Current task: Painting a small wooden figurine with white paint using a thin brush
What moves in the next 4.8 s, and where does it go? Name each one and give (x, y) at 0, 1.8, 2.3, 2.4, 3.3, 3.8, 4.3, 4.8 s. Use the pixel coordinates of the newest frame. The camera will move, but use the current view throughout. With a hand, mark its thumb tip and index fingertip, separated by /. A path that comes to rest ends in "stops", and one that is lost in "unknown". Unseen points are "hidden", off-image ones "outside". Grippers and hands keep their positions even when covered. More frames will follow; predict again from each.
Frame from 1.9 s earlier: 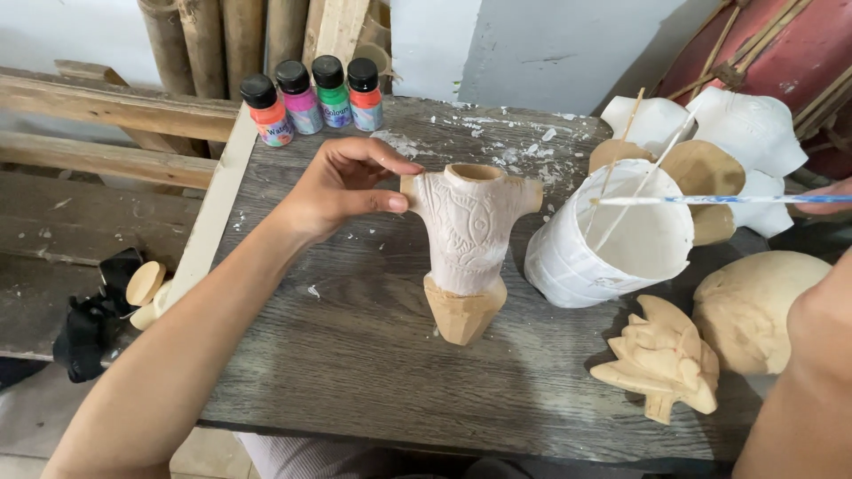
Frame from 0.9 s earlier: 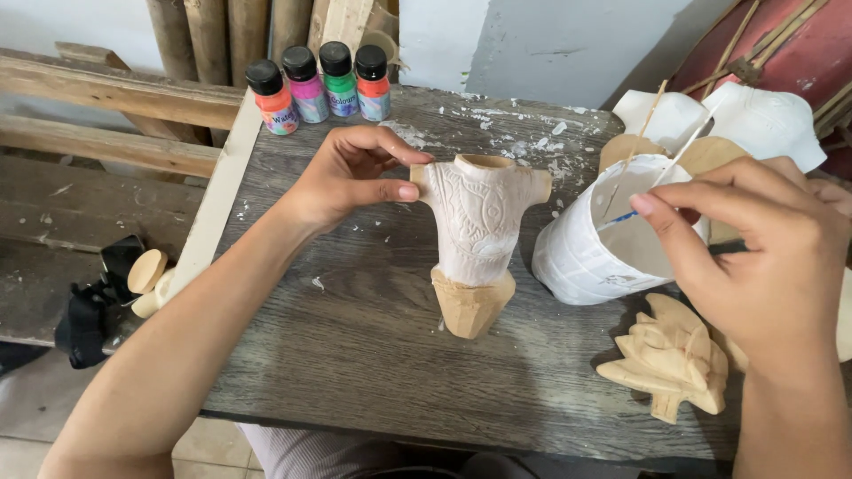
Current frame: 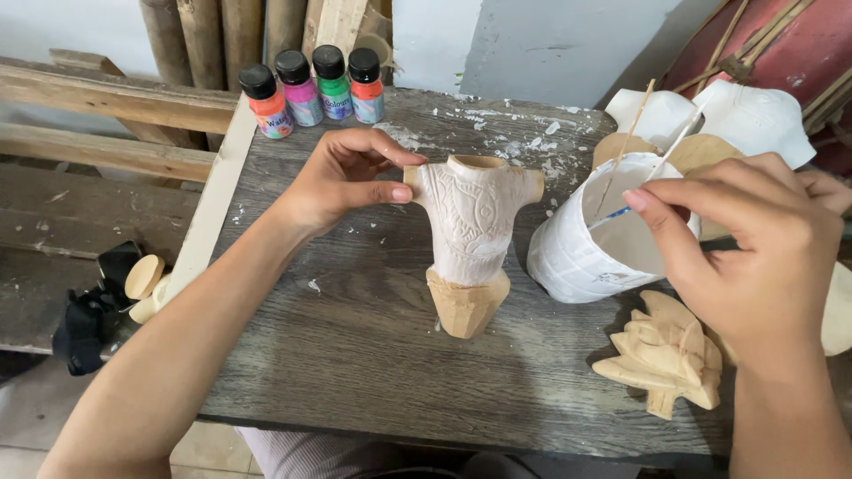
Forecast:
thin blue and white paintbrush: (631, 209) (726, 167) (652, 202) (634, 206) (585, 299) (585, 295) (577, 328) (562, 347)
right hand: (635, 184)/(646, 206) outside/(834, 165) (796, 147)/(772, 152) (776, 159)/(754, 166) (641, 352)/(625, 329) (666, 343)/(629, 323) (681, 439)/(636, 384) (627, 430)/(607, 394)

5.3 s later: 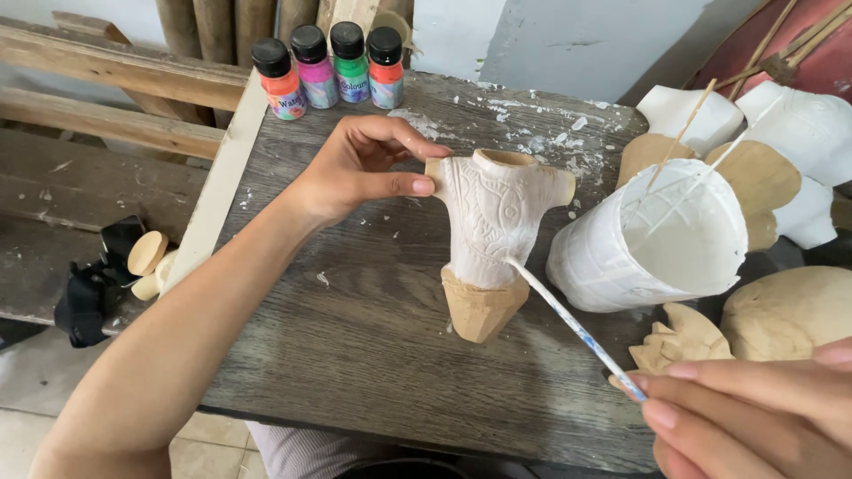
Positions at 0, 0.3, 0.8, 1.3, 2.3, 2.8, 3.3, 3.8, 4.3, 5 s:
thin blue and white paintbrush: (596, 349) (598, 336) (625, 320) (613, 338) (628, 333) (602, 350) (616, 334) (612, 344) (611, 326) (600, 328)
right hand: (678, 448)/(657, 412) (699, 434)/(664, 398) (755, 378)/(698, 363) (721, 404)/(688, 391) (730, 399)/(711, 367) (691, 389)/(675, 381) (742, 374)/(697, 370) (725, 379)/(689, 374) (729, 369)/(678, 360) (733, 370)/(690, 358)

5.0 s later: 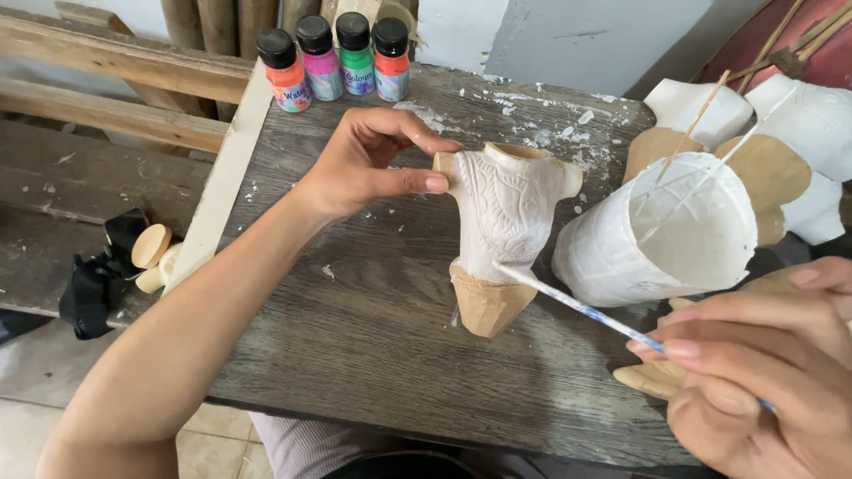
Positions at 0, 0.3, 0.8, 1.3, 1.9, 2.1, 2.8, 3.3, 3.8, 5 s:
thin blue and white paintbrush: (608, 321) (638, 320) (671, 266) (664, 278) (628, 315) (623, 342) (683, 243) (694, 211) (622, 336) (636, 260)
right hand: (743, 363)/(700, 351) (807, 379)/(733, 348) outside/(799, 312) outside/(793, 310) (725, 396)/(694, 340) (714, 389)/(702, 391) outside/(819, 254) outside/(827, 247) (687, 396)/(697, 394) (770, 323)/(731, 304)

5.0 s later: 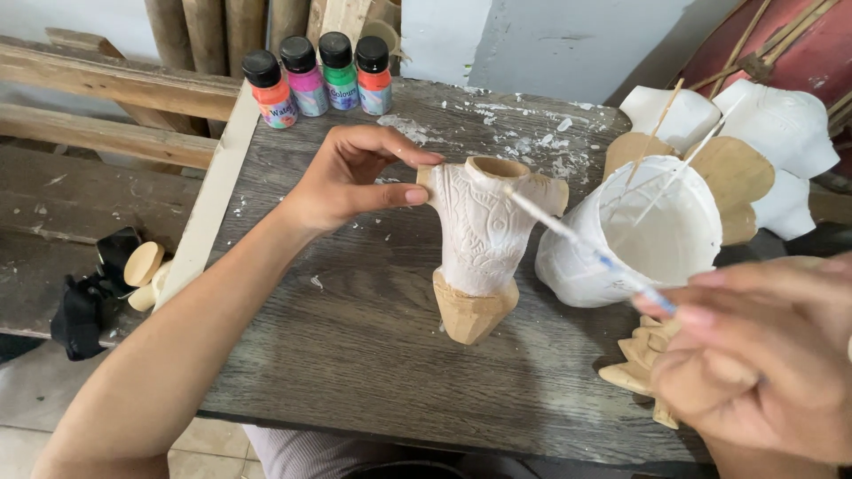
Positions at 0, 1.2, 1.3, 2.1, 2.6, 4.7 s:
thin blue and white paintbrush: (607, 261) (630, 240) (614, 255) (648, 269) (606, 327) (656, 287)
right hand: (732, 316)/(695, 299) (796, 298)/(740, 269) (741, 317)/(697, 288) (841, 288)/(759, 285) (718, 414)/(691, 372) (743, 286)/outside

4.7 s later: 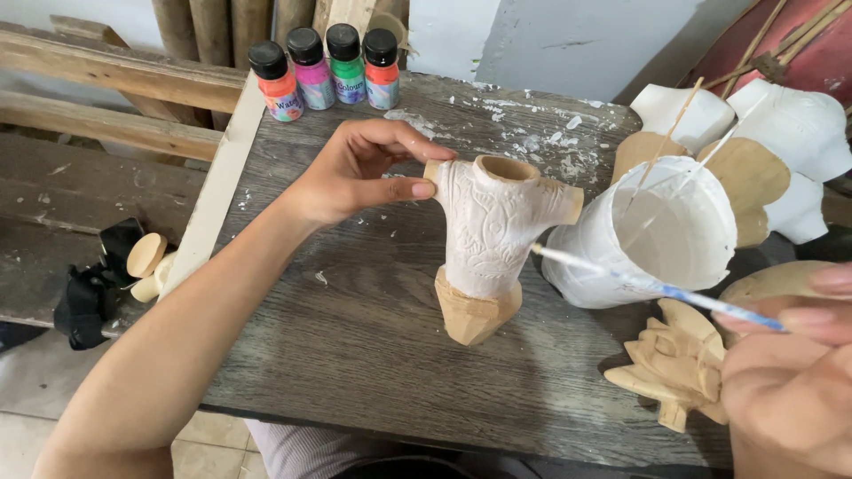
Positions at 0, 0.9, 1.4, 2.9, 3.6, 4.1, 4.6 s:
thin blue and white paintbrush: (668, 290) (611, 315) (588, 319) (614, 303) (601, 316) (594, 316) (603, 312)
left hand: (429, 194)/(438, 160) (435, 194)/(432, 164) (437, 195)/(430, 164) (454, 197)/(439, 170) (445, 186)/(459, 154) (436, 182)/(451, 154) (430, 184)/(445, 156)
right hand: (758, 291)/outside (720, 349)/(689, 336) (685, 342)/(655, 330) (738, 331)/(695, 323) (717, 350)/(672, 324) (704, 341)/(662, 329) (725, 333)/(675, 319)

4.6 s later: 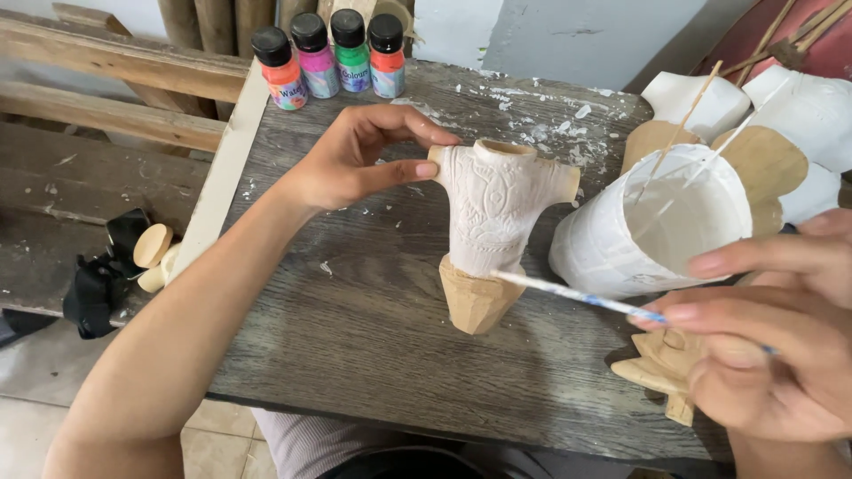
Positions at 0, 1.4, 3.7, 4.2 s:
carved wooden torso figurine: (489, 229) (485, 231) (481, 207) (494, 195)
thin blue and white paintbrush: (610, 303) (629, 283) (768, 203) (720, 209)
left hand: (434, 173)/(450, 145) (431, 173)/(451, 146) (430, 144)/(436, 109) (428, 139)/(435, 105)
right hand: (736, 325)/(684, 310) (744, 290)/(688, 281) outside/(840, 223) (808, 181)/(753, 187)

